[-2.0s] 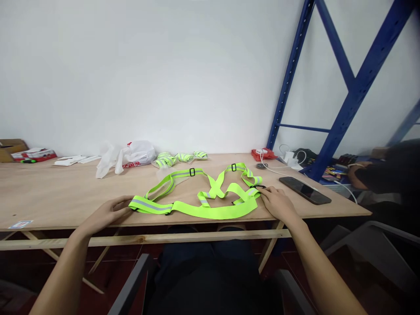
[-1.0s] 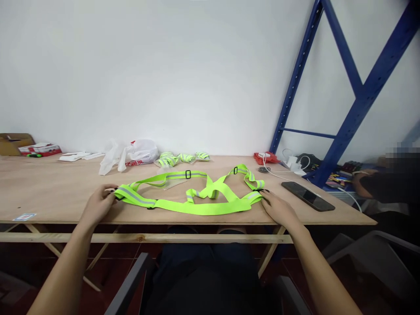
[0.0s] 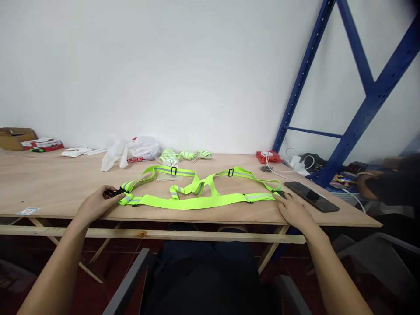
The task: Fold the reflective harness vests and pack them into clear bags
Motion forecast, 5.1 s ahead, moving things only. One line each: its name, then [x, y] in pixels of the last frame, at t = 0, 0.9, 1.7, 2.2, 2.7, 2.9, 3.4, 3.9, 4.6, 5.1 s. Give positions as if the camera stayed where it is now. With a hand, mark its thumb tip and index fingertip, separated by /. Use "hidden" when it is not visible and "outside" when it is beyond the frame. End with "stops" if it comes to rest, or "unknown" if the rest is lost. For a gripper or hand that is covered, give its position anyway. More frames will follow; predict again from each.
left hand: [125, 193]/[115, 191] [112, 192]/[114, 190] [111, 189]/[109, 190] [111, 182]/[102, 176] [241, 228]/[239, 206] [238, 231]/[234, 207] [230, 228]/[224, 208] [218, 222]/[219, 209] [211, 223]/[209, 208] [209, 220]/[205, 201]
right hand: [280, 201]/[274, 195] [222, 220]/[221, 205] [223, 220]/[222, 207] [224, 222]/[222, 207] [273, 196]/[275, 186] [271, 199]/[277, 191] [271, 199]/[279, 192] [272, 196]/[272, 187] [217, 185]/[209, 182] [213, 179]/[209, 176]

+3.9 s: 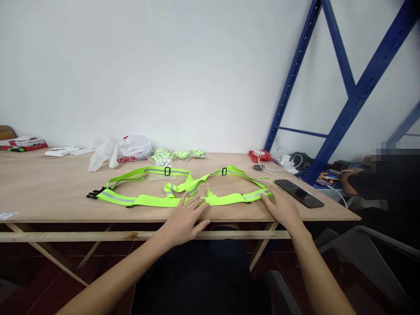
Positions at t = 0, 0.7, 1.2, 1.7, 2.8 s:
left hand: [210, 221]/[211, 207] [203, 222]/[201, 207] [201, 219]/[197, 200] [201, 214]/[192, 196] [199, 208]/[196, 197]
right hand: [263, 193]/[263, 185] [210, 184]/[203, 180] [206, 178]/[203, 175] unknown

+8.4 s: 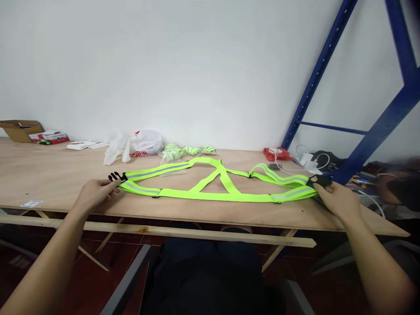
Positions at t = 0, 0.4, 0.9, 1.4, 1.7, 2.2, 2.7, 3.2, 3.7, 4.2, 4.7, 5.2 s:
neon yellow reflective harness vest: [217, 181] [215, 179] [220, 182] [221, 187] stops
left hand: [125, 181]/[118, 189] [127, 164]/[126, 165] [214, 203]/[214, 200] [213, 209]/[214, 200] [215, 207]/[214, 198] [214, 208]/[214, 199] [217, 212]/[215, 201] [218, 214]/[215, 199] [178, 208]/[181, 194] [181, 192]/[180, 188] [180, 187]/[180, 185] [176, 202]/[177, 194]
right hand: [314, 185]/[318, 189] [305, 172]/[309, 174] [227, 202]/[230, 201] [235, 210]/[236, 205] [239, 207]/[239, 202] [240, 208]/[240, 202] [235, 212]/[236, 201] [233, 214]/[232, 197] [277, 222]/[268, 203] [288, 196]/[283, 189] [292, 192]/[284, 186] [277, 214]/[270, 202]

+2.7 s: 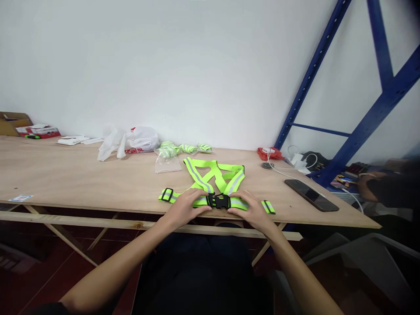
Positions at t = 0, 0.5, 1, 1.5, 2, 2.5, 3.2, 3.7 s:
left hand: [211, 207]/[209, 196] [211, 208]/[209, 194] [173, 202]/[176, 189] [176, 187]/[175, 184] [176, 182]/[175, 181] [171, 198]/[172, 190] [222, 213]/[227, 203] [218, 209]/[227, 207]
right hand: [228, 207]/[229, 197] [225, 209]/[225, 193] [266, 216]/[259, 199] [277, 192]/[273, 186] [281, 188]/[274, 183] [266, 208]/[261, 198] [242, 173]/[240, 167] [244, 166]/[243, 161]

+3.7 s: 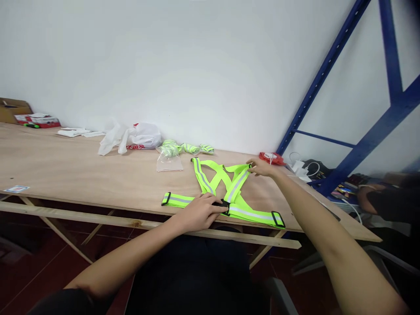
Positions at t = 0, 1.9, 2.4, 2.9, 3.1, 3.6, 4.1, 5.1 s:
left hand: [219, 212]/[229, 211] [220, 216]/[230, 212] [220, 216]/[230, 212] [220, 217]/[230, 211] [217, 204]/[225, 200] [203, 160]/[201, 156] [200, 163]/[198, 160] [211, 130]/[211, 127]

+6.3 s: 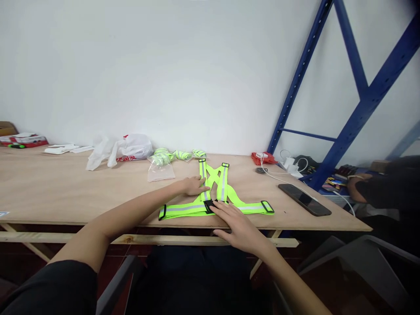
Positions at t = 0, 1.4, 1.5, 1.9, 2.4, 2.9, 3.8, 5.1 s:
left hand: [211, 187]/[207, 177] [194, 179]/[191, 168] [215, 180]/[213, 169] [240, 209]/[241, 199] [239, 214]/[237, 212] [236, 223]/[237, 212] [233, 227]/[230, 217] [200, 205]/[203, 208]
right hand: [215, 230]/[208, 207] [217, 227]/[213, 210] [217, 227]/[213, 210] [219, 234]/[218, 221] [267, 213]/[262, 202] [270, 218]/[264, 206] [254, 185]/[256, 170] [193, 205]/[185, 193]

